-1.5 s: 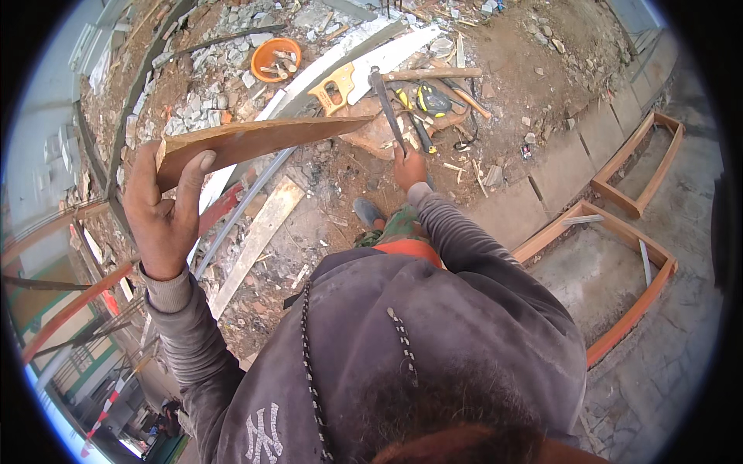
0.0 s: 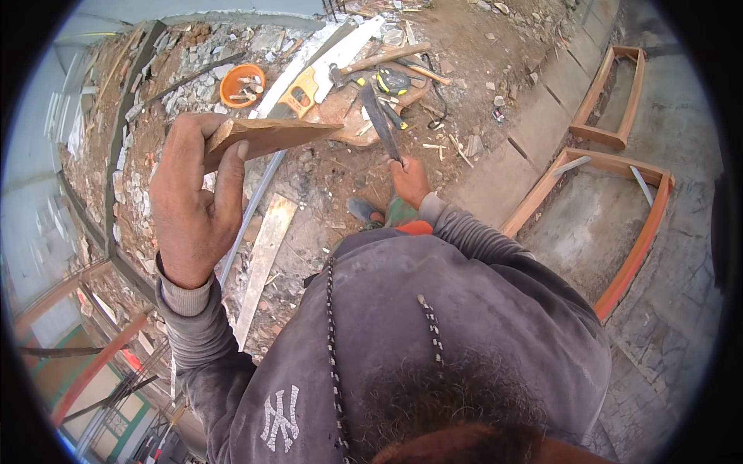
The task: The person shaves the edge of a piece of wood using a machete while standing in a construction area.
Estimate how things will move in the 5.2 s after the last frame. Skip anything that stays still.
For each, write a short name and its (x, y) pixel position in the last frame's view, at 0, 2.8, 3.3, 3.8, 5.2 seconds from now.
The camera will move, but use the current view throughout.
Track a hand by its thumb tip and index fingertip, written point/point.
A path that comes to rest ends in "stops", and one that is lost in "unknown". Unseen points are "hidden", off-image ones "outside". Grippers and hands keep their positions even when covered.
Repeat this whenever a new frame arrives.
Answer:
wooden plank: (273, 136) hidden hidden (353, 122) (336, 131)
machete: (380, 122) (369, 131) (382, 114) (369, 132) (370, 135)
right hand: (389, 155)/(388, 169) (373, 150)/(374, 156) (378, 147)/(376, 153) (374, 148)/(374, 154) (371, 152)/(373, 162)

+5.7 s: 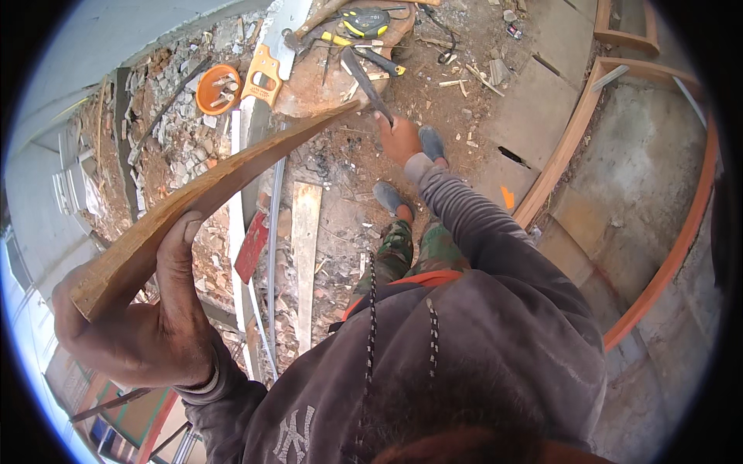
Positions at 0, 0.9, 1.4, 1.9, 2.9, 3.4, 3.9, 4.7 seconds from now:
wooden plank: (226, 176) (350, 237) (316, 272) (269, 220) (255, 205) (257, 193) (263, 185) outside
machete: (367, 85) (392, 116) (374, 80) (353, 81) (353, 69) (347, 65) (357, 75) hidden
left hand: (167, 228)/(94, 244) (375, 382)/(377, 384) (336, 358)/(345, 348) (247, 339)/(238, 329) (232, 338)/(221, 333) (227, 339)/(222, 332) (240, 338)/(227, 333) (407, 344)/(348, 296)
right hand: (375, 117)/(383, 130) (374, 149)/(380, 160) (376, 122)/(370, 136) (368, 98)/(378, 106) (368, 91)/(379, 94) (369, 90)/(380, 92) (376, 94)/(389, 98) unknown

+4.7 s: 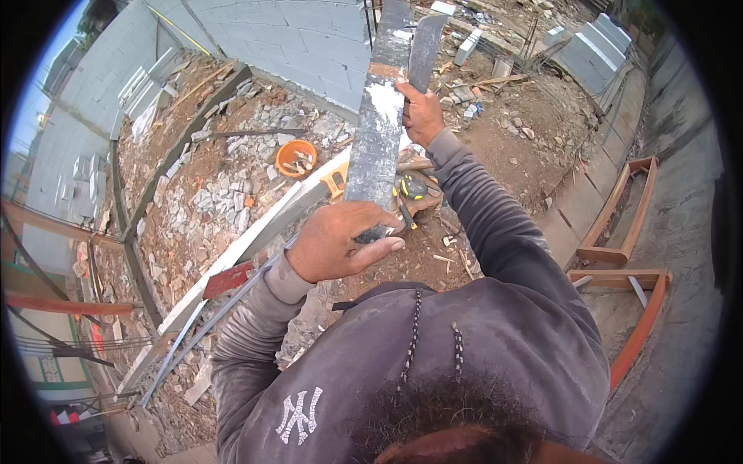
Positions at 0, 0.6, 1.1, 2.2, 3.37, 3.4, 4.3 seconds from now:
wooden plank: (378, 122) (351, 149) (362, 160) (342, 163) (348, 167) stops
machete: (423, 58) (413, 126) (433, 164) (361, 141) (384, 100) (391, 102) (363, 138)
left hand: (395, 246)/(393, 225) (325, 62)/(320, 62) (346, 113)/(341, 105) (325, 142)/(321, 129) (336, 142)/(330, 132) (337, 142)/(330, 132) (341, 146)/(333, 135)
right hand: (398, 88)/(396, 92) (402, 161)/(397, 164) (438, 201)/(430, 199) (377, 172)/(380, 180) (381, 165)/(387, 170) (382, 164)/(389, 168) (377, 171)/(386, 177)

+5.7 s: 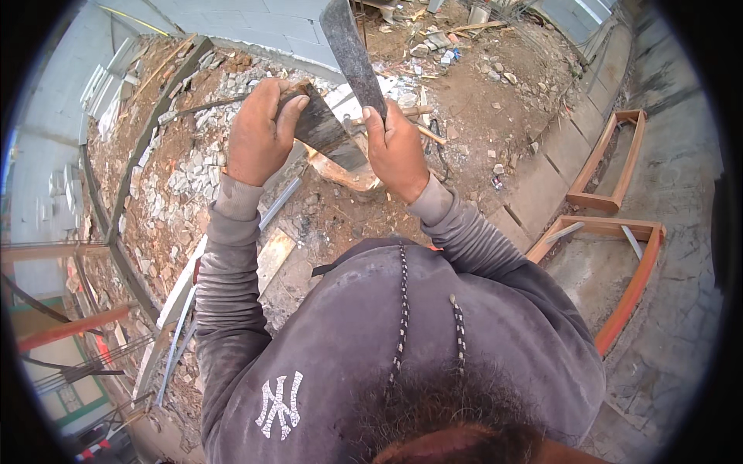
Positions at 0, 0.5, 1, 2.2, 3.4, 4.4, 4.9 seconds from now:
wooden plank: (322, 125) (322, 122) (317, 118) (293, 129) stops
machete: (354, 60) (347, 67) (341, 109) (333, 113) (353, 95) (343, 119) (346, 121)
left hand: (304, 101)/(292, 93) (302, 96)/(291, 90) (298, 95)/(286, 87) (279, 104)/(271, 95) (284, 101)/(275, 93) stops
right hand: (369, 127)/(376, 131) (360, 131)/(365, 130) (360, 131)/(367, 136) (347, 144)/(357, 148) (356, 142)/(363, 146) (353, 151)/(363, 159) (355, 152)/(364, 156)

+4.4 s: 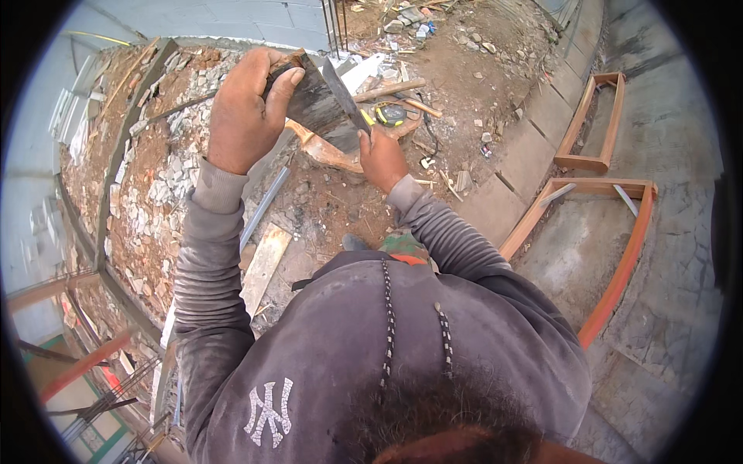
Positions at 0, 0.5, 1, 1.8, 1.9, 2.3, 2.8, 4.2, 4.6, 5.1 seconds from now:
machete: (345, 97) (347, 99) (357, 106) (352, 105) (362, 82) (362, 84) (356, 113) (354, 112) (383, 69) (375, 128)
right hand: (360, 131)/(369, 138) (362, 131)/(370, 134) (368, 138)/(375, 140) (362, 136)/(372, 139) (371, 128)/(376, 132) (369, 125)/(374, 129) (370, 141)/(374, 149) (364, 141)/(370, 150) (377, 124)/(377, 135) (379, 154)/(377, 167)

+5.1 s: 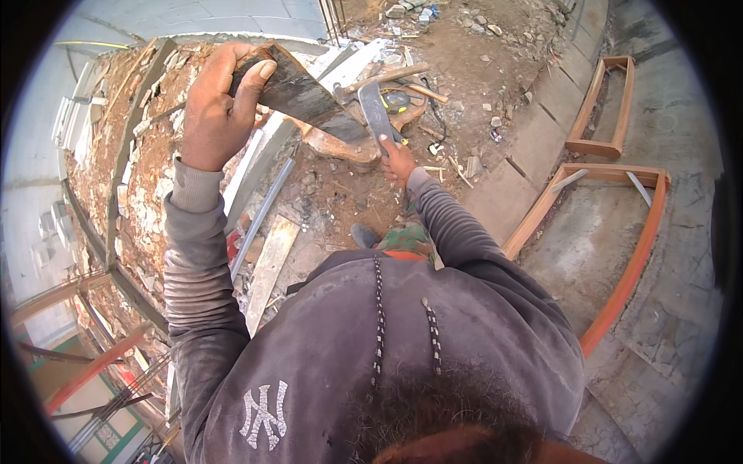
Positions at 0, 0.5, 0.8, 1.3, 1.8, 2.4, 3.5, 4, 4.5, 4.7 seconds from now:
wooden plank: (306, 101) (304, 86) (322, 74) (355, 71) (366, 72) (367, 71) (371, 75) (366, 75) (353, 78) (356, 80)
machete: (377, 116) (366, 98) (382, 57) (400, 61) (395, 81) (379, 87) (370, 103) (389, 76) (393, 120) (395, 84)
left hand: (265, 66)/(257, 57) (261, 49)/(254, 39) (303, 40)/(288, 18) (346, 34)/(332, 7) (356, 34)/(341, 12) (361, 33)/(346, 10) (365, 41)/(352, 15) (359, 42)/(342, 18) (334, 41)/(311, 20) (332, 45)/(308, 24)
right hand: (383, 142)/(381, 157) (375, 132)/(375, 137) (387, 104)/(386, 109) (392, 111)/(394, 111) (384, 123)/(390, 123) (386, 117)/(390, 121) (377, 127)/(383, 132) (381, 122)/(386, 123) (390, 139)/(392, 142) (392, 128)/(391, 130)

